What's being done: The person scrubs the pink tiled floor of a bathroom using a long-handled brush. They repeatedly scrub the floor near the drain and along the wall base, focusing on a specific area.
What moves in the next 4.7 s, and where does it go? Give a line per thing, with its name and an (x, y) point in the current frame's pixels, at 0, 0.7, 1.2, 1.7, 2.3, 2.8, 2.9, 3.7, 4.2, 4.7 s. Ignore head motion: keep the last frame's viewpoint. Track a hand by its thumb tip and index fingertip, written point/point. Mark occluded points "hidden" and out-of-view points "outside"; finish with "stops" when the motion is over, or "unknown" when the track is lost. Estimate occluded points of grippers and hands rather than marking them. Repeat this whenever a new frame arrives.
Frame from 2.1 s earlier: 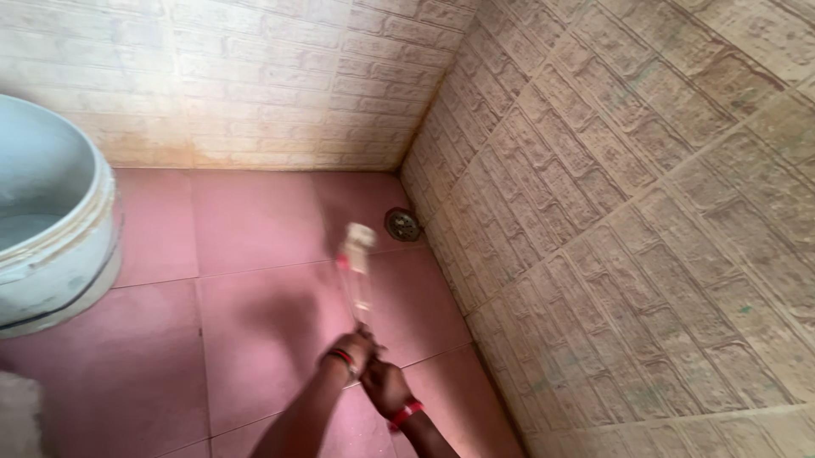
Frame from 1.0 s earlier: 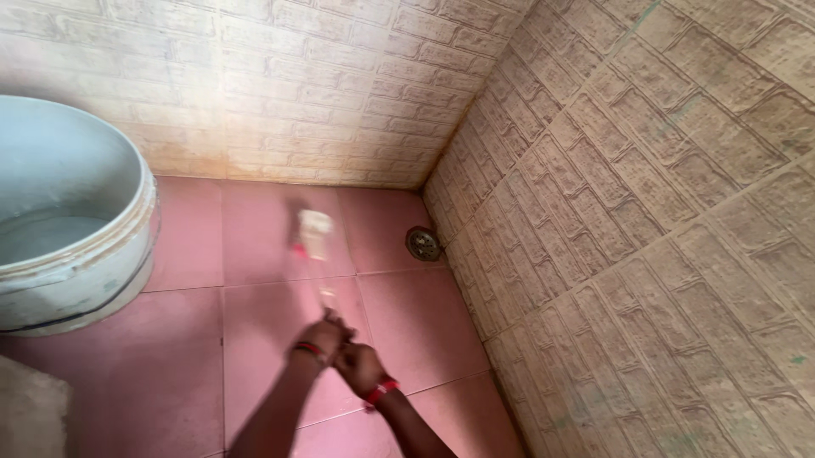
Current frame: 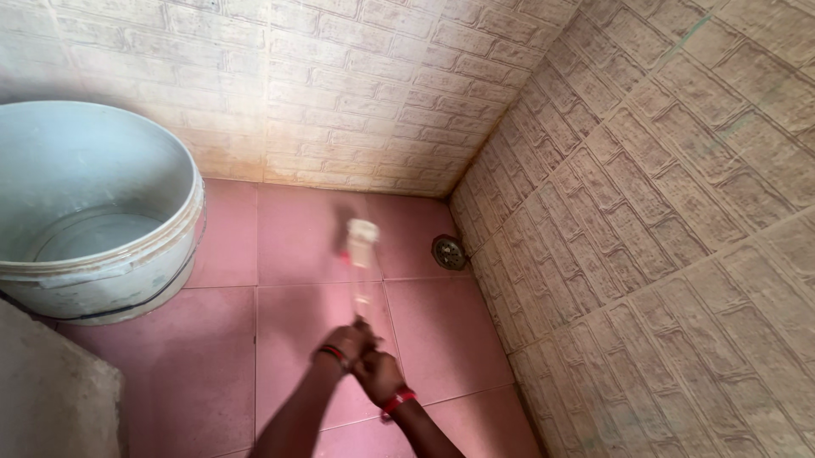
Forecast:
long-handled scrub brush with white and pink bristles: (362, 289) (417, 310) (418, 301) (415, 295) (419, 291) (381, 245) (359, 246) (321, 254) (405, 275) (340, 270)
left hand: (372, 345)/(375, 341) (449, 346)/(451, 340) (444, 328)/(448, 318) (451, 327)/(450, 320) (444, 343)/(444, 332) (395, 288)/(399, 276) (372, 290)/(375, 281) (348, 299)/(351, 294) (415, 318)/(419, 314) (366, 326)/(375, 316)
right hand: (356, 363)/(362, 373) (458, 341)/(460, 351) (456, 321)/(461, 331) (457, 316)/(465, 324) (450, 334)/(451, 351) (395, 283)/(398, 293) (374, 287)/(376, 296) (350, 303)/(348, 311) (408, 333)/(405, 339) (362, 340)/(359, 344)

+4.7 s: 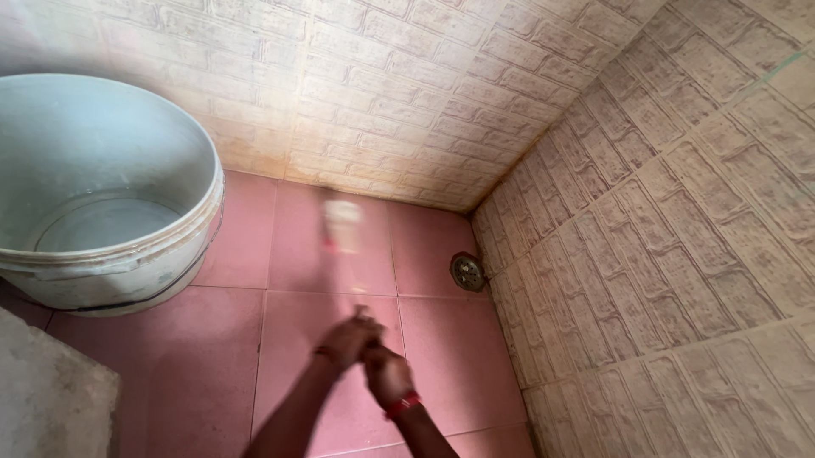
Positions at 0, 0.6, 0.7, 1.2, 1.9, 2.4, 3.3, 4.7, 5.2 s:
long-handled scrub brush with white and pink bristles: (353, 280) (306, 286) (342, 291) (299, 291) (302, 263) (430, 295) (439, 308) (436, 352) (334, 303)
left hand: (374, 342)/(384, 333) (341, 351)/(342, 347) (368, 359)/(373, 354) (337, 359)/(342, 348) (330, 320)/(334, 314) (433, 344)/(437, 339) (436, 364)/(453, 352) (425, 407)/(433, 401) (353, 371)/(363, 359)
right hand: (369, 360)/(366, 364) (332, 377)/(330, 375) (360, 381)/(356, 380) (336, 386)/(335, 390) (327, 337)/(332, 344) (429, 354)/(431, 368) (422, 350)/(419, 353) (417, 421)/(417, 428) (353, 391)/(352, 397)

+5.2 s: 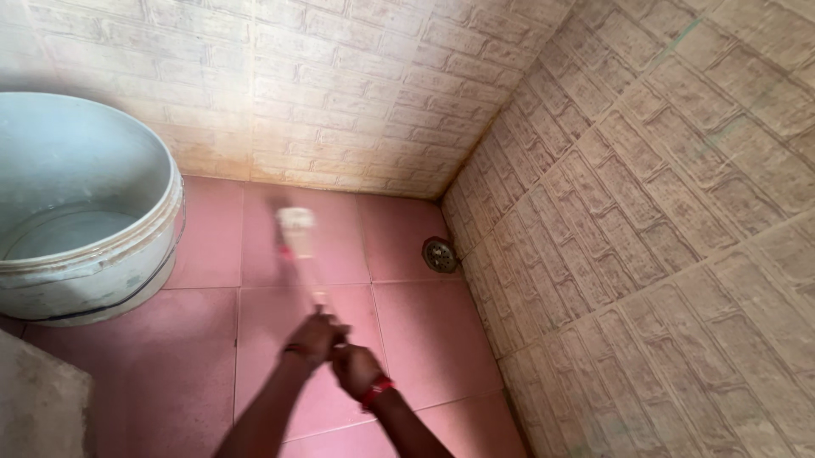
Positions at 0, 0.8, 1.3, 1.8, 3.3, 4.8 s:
long-handled scrub brush with white and pink bristles: (313, 285) (376, 297) (397, 268) (400, 294) (305, 292) (295, 323)
left hand: (339, 347)/(347, 335) (384, 361)/(394, 353) (409, 319)/(420, 306) (430, 330)/(429, 327) (328, 334)/(329, 330) (325, 376)/(336, 359)
right hand: (337, 362)/(337, 367) (378, 377)/(379, 381) (413, 316)/(419, 326) (433, 326)/(436, 337) (337, 351)/(342, 328) (339, 401)/(336, 392)

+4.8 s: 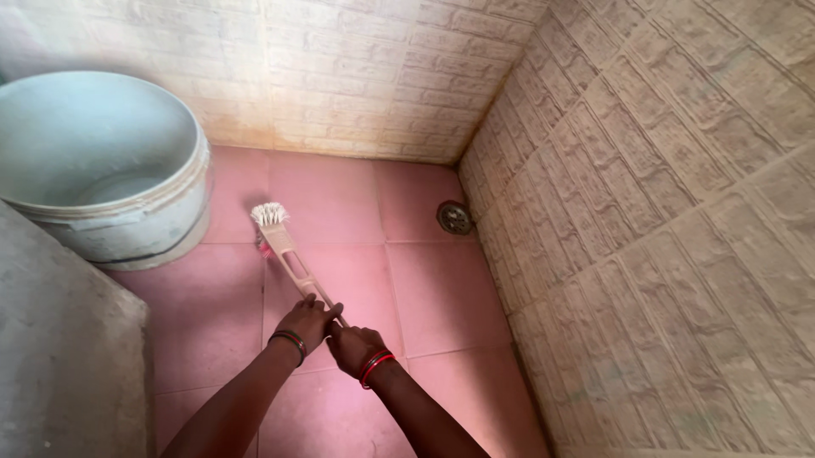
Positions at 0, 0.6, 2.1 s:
long-handled scrub brush with white and pink bristles: (301, 275) (279, 281) (317, 231)
left hand: (331, 324)/(342, 309) (323, 327)/(324, 325) (354, 270)/(361, 264)
right hand: (340, 342)/(339, 335) (325, 346)/(322, 338) (360, 287)/(356, 277)

